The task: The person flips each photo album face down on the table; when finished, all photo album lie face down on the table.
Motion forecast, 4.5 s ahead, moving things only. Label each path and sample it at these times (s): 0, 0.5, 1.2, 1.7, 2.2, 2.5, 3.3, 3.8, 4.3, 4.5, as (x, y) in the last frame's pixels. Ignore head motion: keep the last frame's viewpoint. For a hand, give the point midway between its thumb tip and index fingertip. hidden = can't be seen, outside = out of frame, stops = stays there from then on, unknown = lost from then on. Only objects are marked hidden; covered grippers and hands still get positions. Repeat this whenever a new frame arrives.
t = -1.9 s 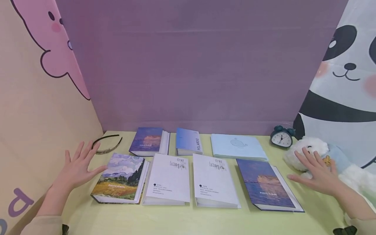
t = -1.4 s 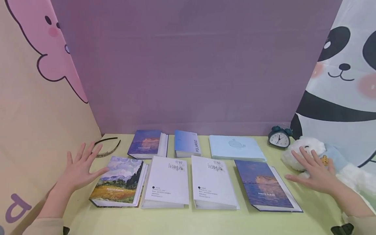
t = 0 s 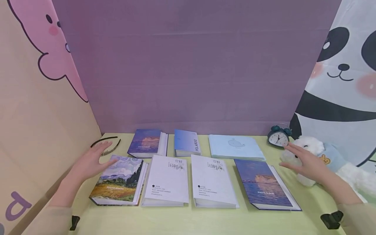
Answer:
left hand: (125, 150) (149, 140) (185, 131) (202, 135) (213, 139) (216, 143) (218, 147) stops
right hand: (285, 153) (272, 145) (249, 141) (239, 142) (235, 145) (232, 146) (226, 151) stops

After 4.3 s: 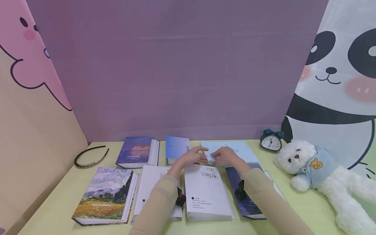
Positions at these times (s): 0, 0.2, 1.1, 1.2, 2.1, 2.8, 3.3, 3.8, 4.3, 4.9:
wide pale blue photo album: (229, 152) (229, 153) (228, 150) (228, 150) (222, 149) (221, 142) (215, 136) (214, 133) (219, 138) (222, 149)
right hand: (218, 158) (218, 157) (217, 152) (217, 152) (217, 138) (224, 123) (225, 119) (232, 118) (243, 125) (251, 141)

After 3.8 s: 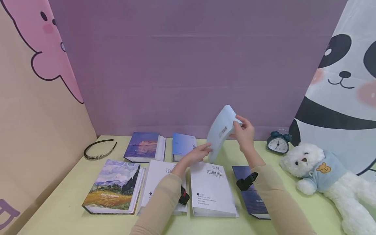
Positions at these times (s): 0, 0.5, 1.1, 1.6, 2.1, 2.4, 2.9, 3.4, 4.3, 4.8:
wide pale blue photo album: (222, 133) (226, 138) (229, 148) (230, 153) (229, 154) (229, 155) (229, 153) (228, 152) (231, 153) (231, 153)
left hand: (217, 147) (219, 152) (219, 158) (219, 159) (219, 160) (219, 160) (221, 159) (220, 159) (211, 143) (195, 138)
right hand: (240, 119) (250, 125) (258, 143) (261, 154) (259, 158) (253, 157) (245, 160) (243, 158) (231, 141) (214, 140)

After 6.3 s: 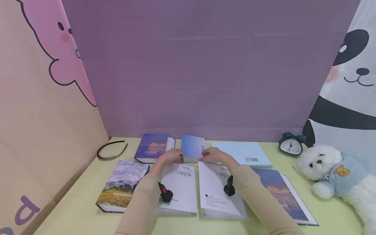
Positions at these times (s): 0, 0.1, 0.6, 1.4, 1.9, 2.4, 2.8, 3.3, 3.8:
small blue gradient Polaroid album: (193, 148) (193, 148) (195, 144) (193, 143) (192, 143) (192, 143) (195, 142) (202, 142) (197, 146)
left hand: (191, 150) (191, 151) (191, 145) (186, 142) (190, 141) (192, 140) (197, 145) (202, 148) (200, 151)
right hand: (207, 154) (207, 154) (206, 150) (201, 149) (200, 144) (199, 141) (202, 139) (210, 139) (211, 143)

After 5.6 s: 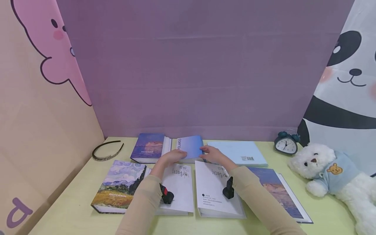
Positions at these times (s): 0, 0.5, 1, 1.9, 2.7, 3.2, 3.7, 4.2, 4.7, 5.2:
left hand: (194, 152) (194, 152) (191, 146) (168, 137) (150, 144) (144, 147) (141, 148) (143, 149) (142, 142) (142, 140)
right hand: (207, 150) (207, 150) (207, 145) (182, 140) (167, 143) (164, 151) (165, 153) (167, 155) (162, 151) (159, 150)

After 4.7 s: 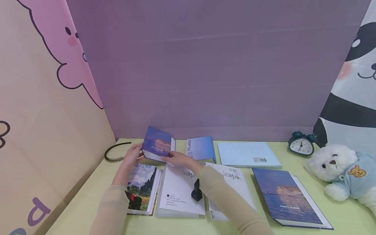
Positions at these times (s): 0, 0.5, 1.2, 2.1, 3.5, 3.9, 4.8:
purple seascape photo album: (158, 144) (158, 143) (160, 140) (161, 139) (168, 144) (165, 147) (162, 149)
left hand: (152, 143) (152, 141) (155, 136) (163, 139) (169, 151) (168, 154) (168, 156)
right hand: (172, 153) (169, 152) (164, 143) (169, 134) (182, 140) (180, 149) (179, 156)

